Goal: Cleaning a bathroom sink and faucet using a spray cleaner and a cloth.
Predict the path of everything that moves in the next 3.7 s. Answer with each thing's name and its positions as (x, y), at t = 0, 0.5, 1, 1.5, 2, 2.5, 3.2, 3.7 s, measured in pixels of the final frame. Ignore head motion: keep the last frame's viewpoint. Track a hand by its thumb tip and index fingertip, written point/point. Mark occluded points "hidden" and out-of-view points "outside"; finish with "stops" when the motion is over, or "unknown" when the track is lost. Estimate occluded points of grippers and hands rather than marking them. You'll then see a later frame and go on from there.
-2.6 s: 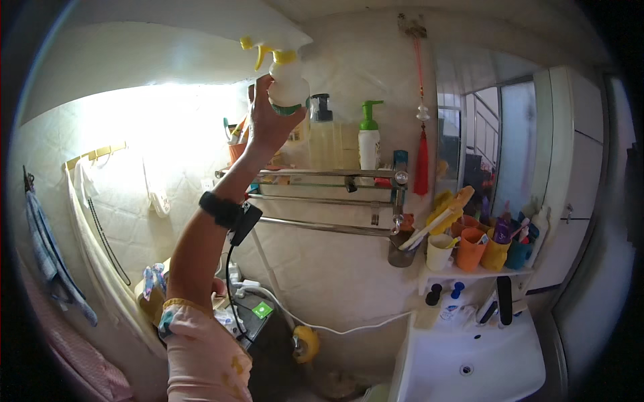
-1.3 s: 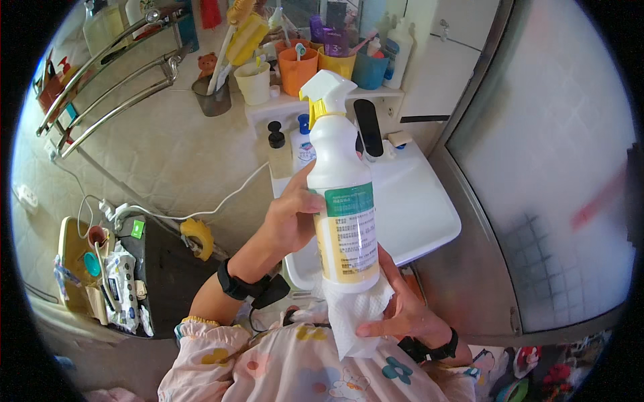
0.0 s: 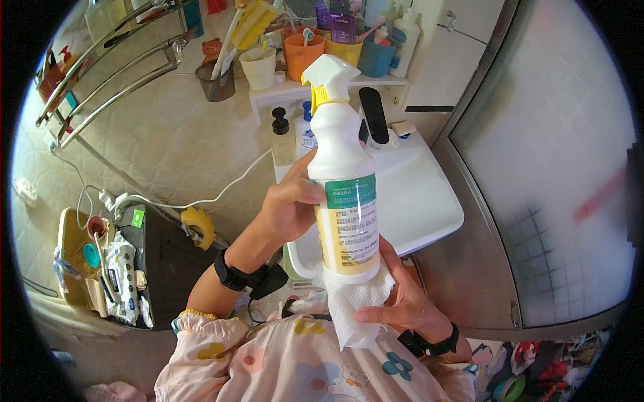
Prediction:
white spray bottle with yellow trigger: (343, 181) (343, 184) (341, 189) (335, 190) (322, 191) (319, 186) (306, 181) (303, 181)
white cleaning cloth: (356, 307) (357, 310) (353, 313) (348, 316) hidden hidden (319, 304) hidden
left hand: (314, 197)/(355, 151) (314, 204)/(357, 154) (312, 206)/(354, 160) (304, 208)/(347, 160) (290, 209)/(338, 163) (285, 203)/(331, 159) (275, 193)/(320, 156) (271, 192)/(311, 149)

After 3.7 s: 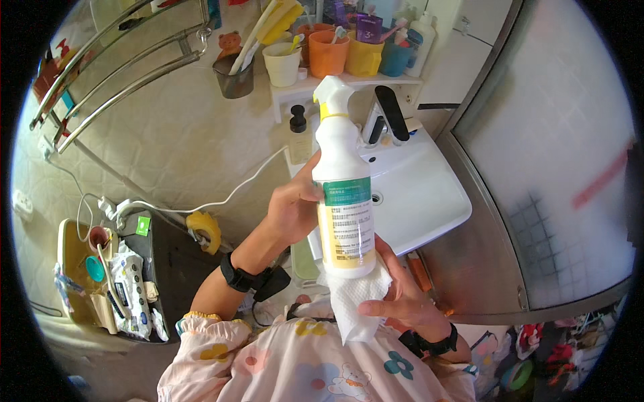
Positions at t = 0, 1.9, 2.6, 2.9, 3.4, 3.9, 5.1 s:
white spray bottle with yellow trigger: (343, 184) (356, 189) (303, 229) (304, 248) (282, 293) (282, 286) (373, 173)
white cleaning cloth: hidden (345, 271) (396, 265) (399, 216) (374, 215) (371, 213) (403, 222)
left hand: (315, 197)/(346, 152) (377, 194)/(342, 142) (319, 231)/(317, 209) (318, 251)/(315, 229) (298, 290)/(286, 273) (301, 288)/(288, 267) (394, 153)/(389, 147)

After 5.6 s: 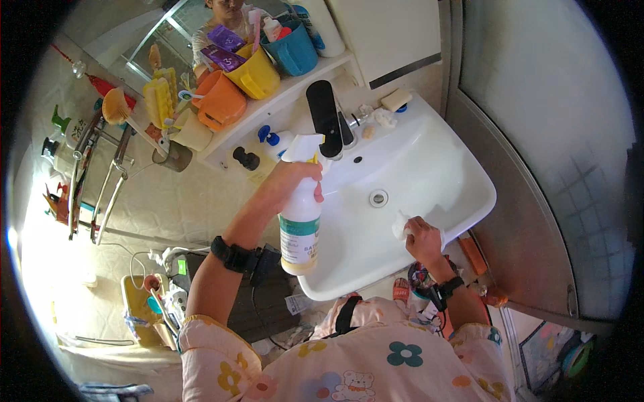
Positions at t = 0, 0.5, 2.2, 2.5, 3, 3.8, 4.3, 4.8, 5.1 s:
white spray bottle with yellow trigger: (301, 209) (303, 215) (278, 285) (279, 287) (280, 285) (279, 283) (279, 284) (283, 282) (286, 281)
white cleaning cloth: (401, 226) (400, 227) (322, 116) (320, 133) (315, 122) (320, 143) (313, 120) (325, 89) (327, 95)
left hand: (320, 175)/(321, 171) (319, 182)/(319, 181) (292, 274)/(278, 264) (291, 276)/(276, 264) (292, 274)/(277, 260) (292, 272)/(274, 262) (290, 273)/(273, 263) (294, 272)/(276, 260) (298, 271)/(281, 260)
right hand: (412, 234)/(410, 229) (413, 234)/(409, 230) (360, 131)/(336, 127) (356, 142)/(333, 141) (349, 136)/(329, 131) (353, 152)/(335, 149) (346, 132)/(325, 127) (338, 97)/(322, 91) (337, 101)/(323, 98)

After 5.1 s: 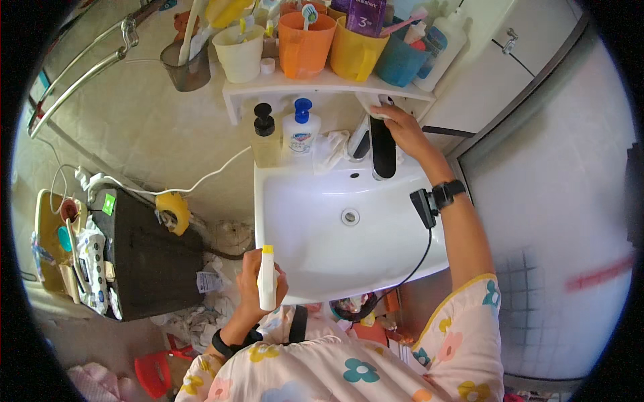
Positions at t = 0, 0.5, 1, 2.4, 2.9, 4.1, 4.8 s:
white spray bottle with yellow trigger: (268, 281) (269, 282) (280, 282) (283, 283) (286, 282) (361, 216) (345, 216)
white cleaning cloth: (380, 110) (369, 141) (400, 114) (373, 197) (388, 185) (381, 258) (384, 260)
left hand: (284, 273)/(267, 256) (282, 274)/(269, 255) (291, 279)/(274, 253) (293, 281)/(276, 255) (298, 281)/(282, 253) (369, 222)/(364, 201) (355, 215)/(359, 202)
right hand: (387, 121)/(374, 110) (395, 171)/(378, 154) (395, 118)/(395, 104) (390, 183)/(382, 172) (395, 171)/(393, 176) (379, 256)/(381, 254) (380, 257)/(382, 259)

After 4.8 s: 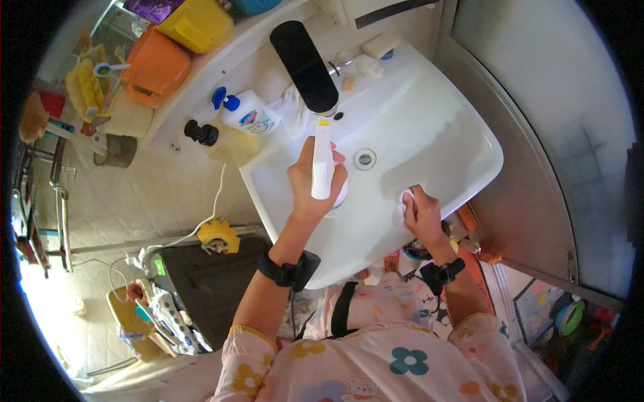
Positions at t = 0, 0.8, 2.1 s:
white spray bottle with yellow trigger: (326, 175) (324, 175) (345, 204)
white cleaning cloth: (406, 202) (409, 204) (414, 185)
left hand: (339, 167)/(333, 151) (332, 164)/(328, 151) (370, 206)/(343, 178)
right hand: (406, 196)/(410, 196) (405, 197)/(411, 195) (350, 236)/(361, 174)

